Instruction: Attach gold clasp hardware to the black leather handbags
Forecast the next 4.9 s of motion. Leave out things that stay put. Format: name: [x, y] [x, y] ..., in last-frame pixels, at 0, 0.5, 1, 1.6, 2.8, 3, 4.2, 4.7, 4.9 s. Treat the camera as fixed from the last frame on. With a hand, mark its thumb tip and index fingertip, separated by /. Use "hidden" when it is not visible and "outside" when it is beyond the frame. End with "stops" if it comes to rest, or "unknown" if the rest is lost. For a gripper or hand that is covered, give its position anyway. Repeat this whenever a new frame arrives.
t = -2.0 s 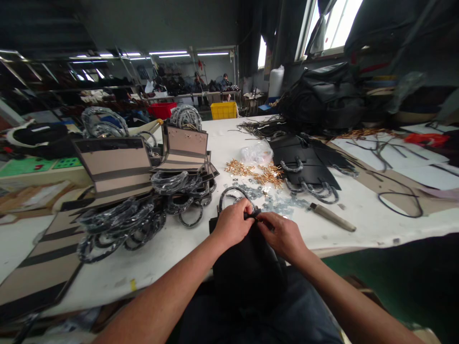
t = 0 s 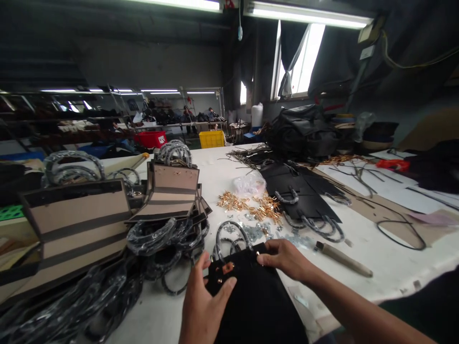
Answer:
black leather handbag: [251, 298] [247, 280] [248, 281] [256, 342] stops
left hand: [225, 275]/[206, 253] [226, 276]/[219, 259] [227, 282]/[234, 284] [244, 299]/[240, 286] [247, 300]/[242, 283] [244, 297]/[240, 282] [244, 298]/[244, 283] [245, 301]/[246, 290] [246, 301]/[247, 290]
right hand: [257, 259]/[267, 262] [233, 218]/[235, 214] [226, 214]/[226, 215] [246, 299]/[245, 301] [253, 294]/[248, 295] [251, 294]/[248, 295] [253, 292]/[247, 297] [250, 293]/[246, 300] [249, 290]/[248, 300]

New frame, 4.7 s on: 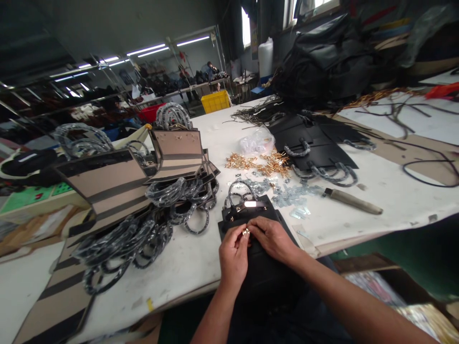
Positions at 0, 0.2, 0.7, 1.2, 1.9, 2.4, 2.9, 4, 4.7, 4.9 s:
black leather handbag: [260, 260] [260, 260] [260, 260] [258, 260] [258, 247] [258, 244] [259, 243] [259, 247] stops
gold clasp: [245, 230] [245, 231] [244, 229] [247, 229] hidden hidden hidden [247, 210] stops
left hand: [246, 233]/[247, 226] [247, 233]/[248, 226] [244, 233]/[240, 225] [232, 232]/[218, 218] unknown
right hand: [250, 227]/[247, 233] [249, 226]/[248, 232] [248, 232]/[244, 230] [249, 230]/[250, 229] [256, 207]/[254, 204] [254, 206]/[247, 202] [250, 207]/[243, 204] [251, 210]/[240, 206] [248, 212]/[245, 212] [249, 214]/[247, 214]

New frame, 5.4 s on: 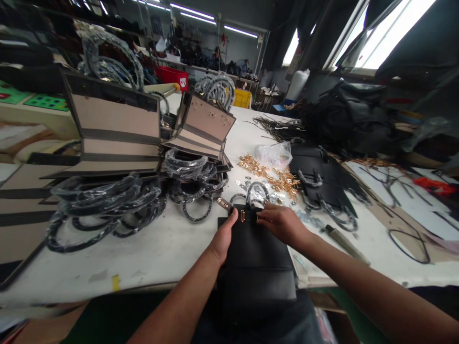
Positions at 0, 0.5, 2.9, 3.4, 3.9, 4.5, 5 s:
black leather handbag: [256, 258] [257, 259] [256, 255] [260, 256] [266, 272] [261, 284] [254, 281]
gold clasp: hidden hidden hidden hidden [272, 218] [255, 236] [251, 238]
right hand: [260, 220]/[258, 223] [259, 219]/[256, 222] [266, 225]/[259, 236] [281, 198]/[281, 199] [276, 218]/[271, 220] [259, 240]/[256, 242] [254, 244]/[249, 235]

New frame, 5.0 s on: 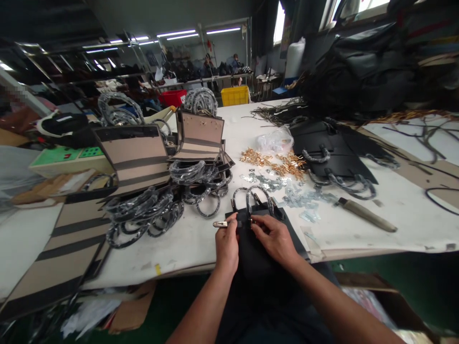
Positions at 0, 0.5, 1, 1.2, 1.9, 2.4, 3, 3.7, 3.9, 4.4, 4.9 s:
black leather handbag: [260, 256] [258, 258] [258, 259] [258, 258] [257, 257] [257, 256] [258, 256] [264, 246] [265, 236] [259, 226] [267, 235]
gold clasp: [252, 221] [250, 224] [247, 225] [248, 223] [246, 226] [249, 227] [248, 228] [247, 223] [242, 221] [236, 210] [241, 209]
left hand: [236, 219]/[237, 214] [235, 222]/[236, 216] [241, 223]/[238, 214] [240, 223]/[237, 215] [239, 225]/[238, 217] [240, 225]/[239, 216] [241, 225]/[240, 217] [236, 220]/[234, 214] [232, 218]/[231, 214] [226, 207]/[224, 203] [237, 205]/[226, 191]
right hand: [255, 225]/[250, 219] [252, 227]/[247, 219] [250, 228]/[246, 223] [249, 228]/[247, 221] [249, 229]/[245, 229] [250, 231]/[248, 229] [250, 228]/[249, 221] [250, 215]/[253, 216] [275, 181]/[275, 184] [278, 170]/[275, 170] [282, 181]/[280, 185]

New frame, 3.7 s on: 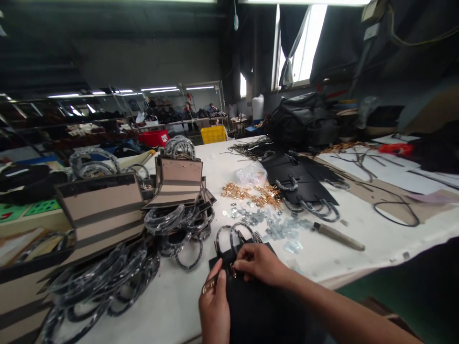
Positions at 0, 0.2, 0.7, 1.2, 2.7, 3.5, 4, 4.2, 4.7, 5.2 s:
black leather handbag: [255, 298] [255, 283] [248, 271] [255, 283] [259, 289] [259, 298] [261, 297] [263, 297] [265, 302] [267, 303]
gold clasp: [234, 271] [229, 268] [222, 256] [226, 256] hidden hidden hidden hidden hidden hidden
small silver backing plate: hidden hidden hidden [261, 220] hidden [265, 244] hidden hidden hidden hidden
left hand: [222, 270]/[220, 262] [218, 268]/[217, 261] [211, 254]/[209, 249] [222, 251]/[209, 237] [265, 221]/[268, 235] [259, 254]/[252, 239] [261, 252]/[258, 240] [264, 252]/[262, 242] [265, 255]/[265, 249] [268, 258]/[269, 257]
right hand: [236, 260]/[239, 262] [257, 217]/[257, 220] [259, 203]/[257, 204] [262, 217]/[262, 220] [262, 247]/[258, 241] [270, 248]/[264, 243] [272, 248]/[264, 245] [274, 247]/[266, 245] [279, 252]/[270, 252] [278, 250]/[268, 237]

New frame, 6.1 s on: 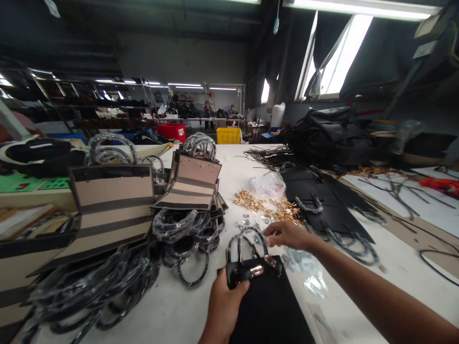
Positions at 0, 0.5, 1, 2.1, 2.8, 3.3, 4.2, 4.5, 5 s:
black leather handbag: [267, 304] [261, 294] [277, 340] outside outside outside outside outside outside
gold clasp: hidden [253, 206] [259, 276] [263, 316] [266, 318] [267, 313] [269, 308] [272, 309] [273, 323]
left hand: [247, 280]/[243, 267] [242, 276]/[234, 262] [249, 294]/[240, 272] [265, 317]/[263, 305] [266, 318]/[266, 307] [263, 317]/[264, 304] [263, 318]/[258, 295] [249, 315]/[235, 284] [255, 292]/[244, 278]
right hand: [265, 240]/[266, 238] [254, 211]/[253, 212] [267, 279]/[265, 279] [268, 318]/[271, 321] [273, 321]/[273, 333] [275, 314]/[268, 311] [277, 315]/[269, 305] [278, 310]/[275, 309] [277, 323]/[274, 321]

